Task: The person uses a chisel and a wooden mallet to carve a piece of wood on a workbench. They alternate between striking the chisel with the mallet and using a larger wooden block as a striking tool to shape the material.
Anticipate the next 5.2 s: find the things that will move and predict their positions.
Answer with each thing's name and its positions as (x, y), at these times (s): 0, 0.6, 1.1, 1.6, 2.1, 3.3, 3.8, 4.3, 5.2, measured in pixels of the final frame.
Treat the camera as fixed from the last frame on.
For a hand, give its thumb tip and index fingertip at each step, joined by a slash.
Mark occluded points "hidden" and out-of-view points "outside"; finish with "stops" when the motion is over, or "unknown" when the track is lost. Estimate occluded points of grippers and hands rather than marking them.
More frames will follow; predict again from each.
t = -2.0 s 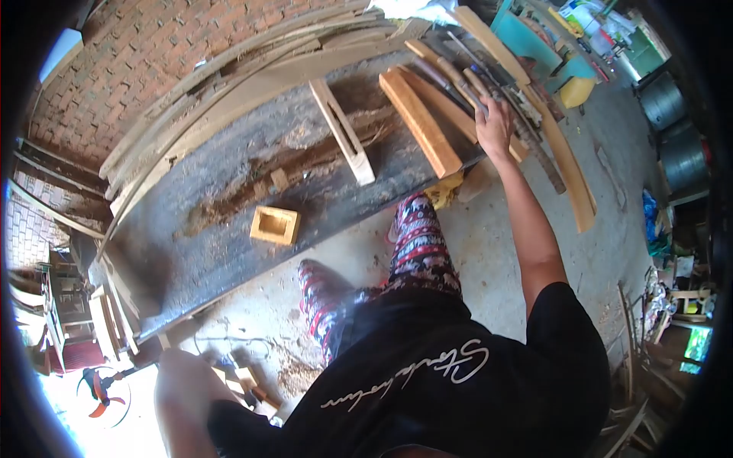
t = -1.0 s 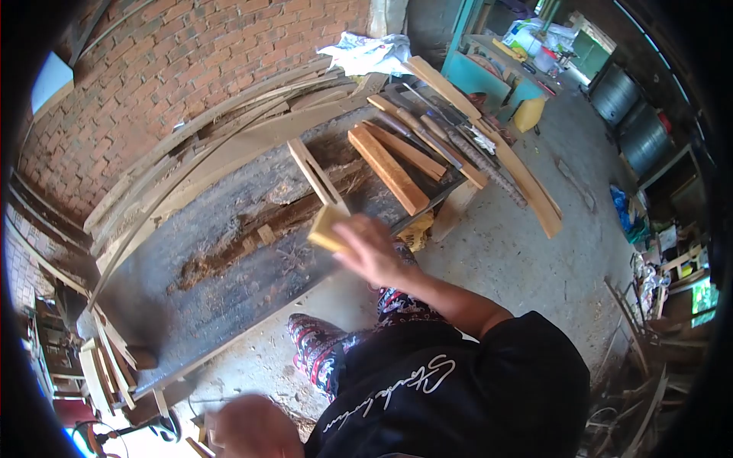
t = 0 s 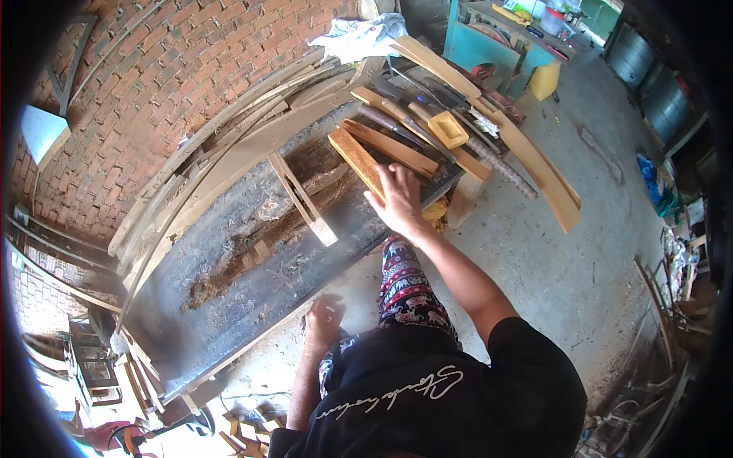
notched orange wooden workpiece: (389, 147) (387, 146) (379, 128) (275, 287) (282, 284) (279, 290) (254, 312) stops
wooden-handled chisel: (428, 118) (428, 118) (428, 118) (428, 118) (428, 118) (340, 201) (228, 312) (261, 278) (262, 285)
thick wooden striking block: (366, 168) (369, 173) (369, 173) (369, 173) (369, 173) (369, 173) (369, 173) (368, 174) (391, 186)
left hand: (341, 308)/(337, 298) (322, 331)/(319, 325) (314, 325)/(310, 317) (321, 320)/(316, 313) (292, 293)/(269, 270) (293, 287)/(267, 272) (191, 306)/(205, 295) (275, 287)/(255, 273) (276, 294)/(265, 277)
right hand: (373, 190)/(382, 163) (379, 169)/(389, 149) (389, 166)/(403, 149) (301, 290)/(292, 269) (379, 160)/(389, 140) (352, 219)/(348, 220) (335, 295)/(339, 301) (368, 197)/(379, 170) (362, 258)/(360, 216)

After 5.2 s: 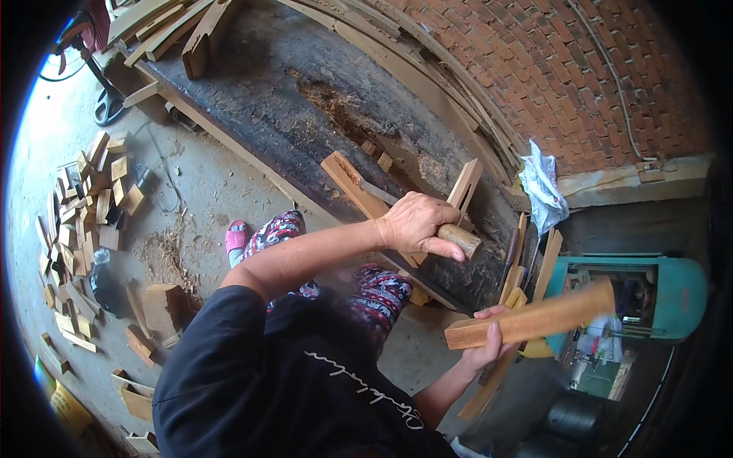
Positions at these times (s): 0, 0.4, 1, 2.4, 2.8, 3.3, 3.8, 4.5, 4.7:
notched orange wooden workpiece: (371, 206) (371, 206) (371, 206) (371, 206) (371, 206) (371, 206) (371, 206) (385, 221) (381, 221)
wooden-handled chisel: (421, 220) (421, 219) (418, 238) (427, 219) (427, 219) (420, 193) (422, 222) (427, 138) (437, 146)
thick wooden striking block: (533, 319) (521, 337) (473, 304) (488, 288) (478, 295) (475, 257) (500, 266) (423, 279) (438, 281)
left hand: (458, 265)/(440, 228) (458, 232)/(439, 219) (449, 257)/(436, 242) (462, 244)/(446, 220) (456, 252)/(445, 218) (452, 205)/(441, 188) (441, 230)/(438, 217) (452, 130)/(432, 139) (460, 141)/(438, 146)
right hand: (493, 323)/(509, 303) (468, 334)/(488, 308) (438, 324)/(470, 298) (455, 322)/(476, 290) (453, 325)/(468, 295) (461, 309)/(488, 282) (464, 297)/(485, 275) (415, 302)/(428, 288) (430, 303)/(445, 287)

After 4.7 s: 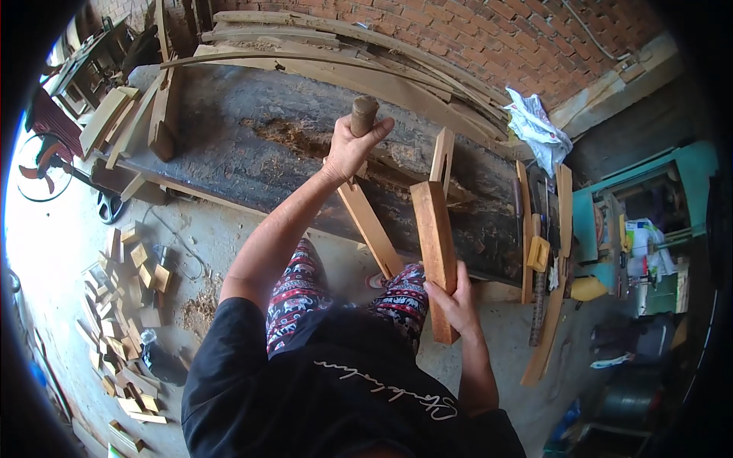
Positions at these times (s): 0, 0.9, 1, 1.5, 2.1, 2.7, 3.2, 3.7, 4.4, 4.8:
notched orange wooden workpiece: (366, 221) (365, 206) stops
wooden-handled chisel: (359, 137) (376, 119) (357, 119) (336, 124) (371, 181) (377, 208) (381, 204) (375, 203) (295, 161) (302, 156)
thick wooden striking block: (438, 258) (446, 165) (461, 178) (442, 219) (502, 197) (426, 275) (420, 270) (491, 233) (439, 265) (419, 271)
left hand: (389, 122)/(375, 134) (396, 113)/(390, 120) (380, 106)/(371, 118) (362, 110)/(352, 128) (392, 182)/(388, 169) (406, 197)/(385, 198) (409, 194)/(389, 197) (402, 192)/(383, 197) (320, 137)/(313, 154) (320, 131)/(311, 148)
right hand: (429, 282)/(442, 262) (440, 208)/(458, 177) (449, 218)/(465, 187) (430, 253)/(446, 228) (453, 265)/(472, 214) (413, 285)/(429, 264) (409, 283)/(424, 266) (445, 297)/(483, 257) (426, 284)/(440, 271) (409, 293)/(424, 275)

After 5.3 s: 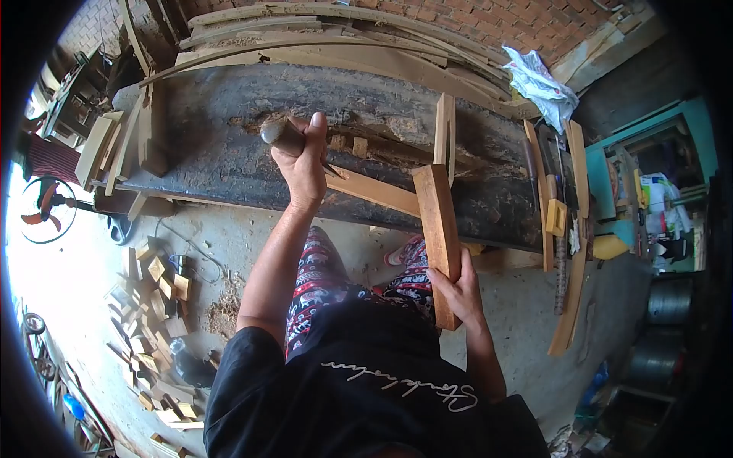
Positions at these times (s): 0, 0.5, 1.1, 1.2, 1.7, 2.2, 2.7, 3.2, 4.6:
notched orange wooden workpiece: (373, 191) (373, 191) (373, 191) (373, 191) (373, 191) (367, 183) (338, 188) (323, 170) (323, 170)
wooden-handled chisel: (298, 148) (354, 168) (370, 220) (366, 221) (281, 154) (346, 191) (320, 185) (370, 156) (371, 151)
thick wooden striking block: (440, 243) (541, 198) (501, 221) (525, 253) (456, 246) (464, 263) (463, 265) (474, 255) (475, 225)
left hand: (316, 118)/(310, 139) (381, 157)/(371, 154) (396, 201)/(369, 210) (395, 207)/(368, 216) (314, 128)/(307, 142) (381, 207)/(388, 180) (354, 207)/(366, 184) (402, 135)/(388, 150) (402, 134)/(387, 140)
right hand: (429, 270)/(446, 245) (455, 259)/(487, 208) (456, 283)/(483, 235) (451, 290)/(478, 243) (446, 270)/(462, 249) (453, 286)/(467, 269) (453, 286)/(466, 267) (463, 280)/(474, 261) (465, 264)/(482, 231)

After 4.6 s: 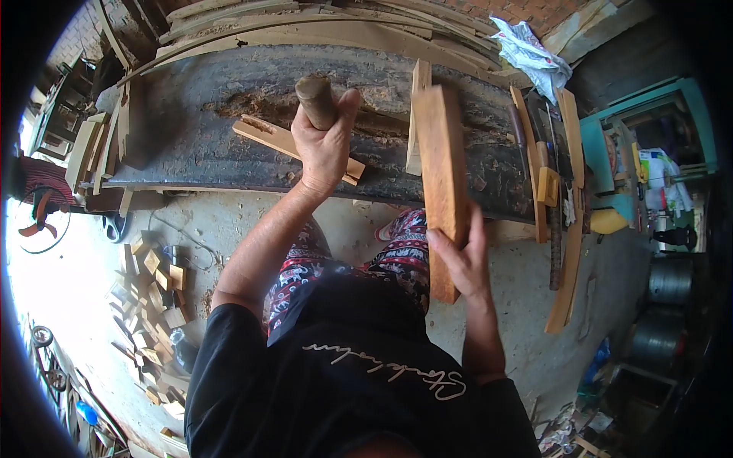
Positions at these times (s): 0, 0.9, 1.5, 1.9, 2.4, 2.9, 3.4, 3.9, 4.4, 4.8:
wooden-handled chisel: (323, 117) (340, 118) (343, 115) (320, 123) (312, 135) (313, 140) (314, 139) (313, 125) (295, 130) (287, 127)
thick wooden striking block: (444, 189) (509, 86) (509, 94) (456, 127) (385, 193) (380, 192) stops
left hand: (353, 96)/(340, 104) (368, 101)/(356, 100) (372, 100)/(359, 100) (346, 98)/(342, 113) (327, 99)/(320, 118) (331, 106)/(327, 121) (335, 103)/(327, 124) (342, 103)/(337, 112) (314, 95)/(305, 116) (288, 87)/(288, 114)
right hand: (434, 232)/(454, 196) (467, 172)/(483, 84) (484, 158)/(501, 90) (449, 196)/(466, 141) (384, 226)/(403, 197) (368, 217)/(395, 198) (371, 218)/(392, 195) (367, 216)/(389, 192) (368, 205)/(386, 191) (366, 205)/(386, 191)

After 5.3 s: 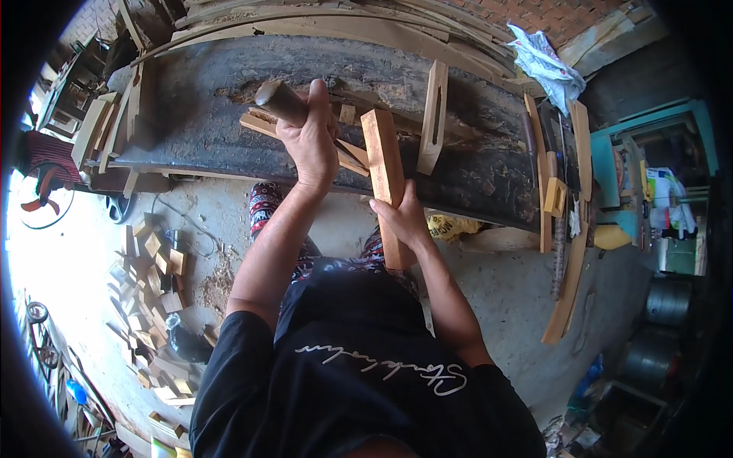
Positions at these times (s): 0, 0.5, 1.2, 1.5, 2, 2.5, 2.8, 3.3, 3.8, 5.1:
wooden-handled chisel: (307, 120) (326, 119) (365, 126) (360, 120) (376, 121) (374, 126) (360, 114) (320, 120) (291, 142) (347, 99)
thick wooden striking block: (388, 187) (388, 187) (428, 92) (491, 74) (475, 139) (465, 102) (437, 102) (406, 103) (422, 155) (451, 100)
left hand: (319, 84)/(313, 109) (351, 92)/(343, 113) (392, 111)/(382, 118) (389, 107)/(379, 111) (404, 119)/(388, 105) (398, 124)/(395, 97) (390, 101)/(379, 99) (343, 94)/(337, 105) (269, 105)/(269, 120) (375, 81)/(364, 90)
right hand: (375, 201)/(396, 188) (374, 201)/(394, 188) (439, 179)/(468, 135) (468, 165)/(509, 117) (493, 202)/(525, 124) (471, 199)/(489, 121) (462, 180)/(485, 121) (423, 176)/(449, 109) (417, 179)/(439, 148) (456, 149)/(474, 79)

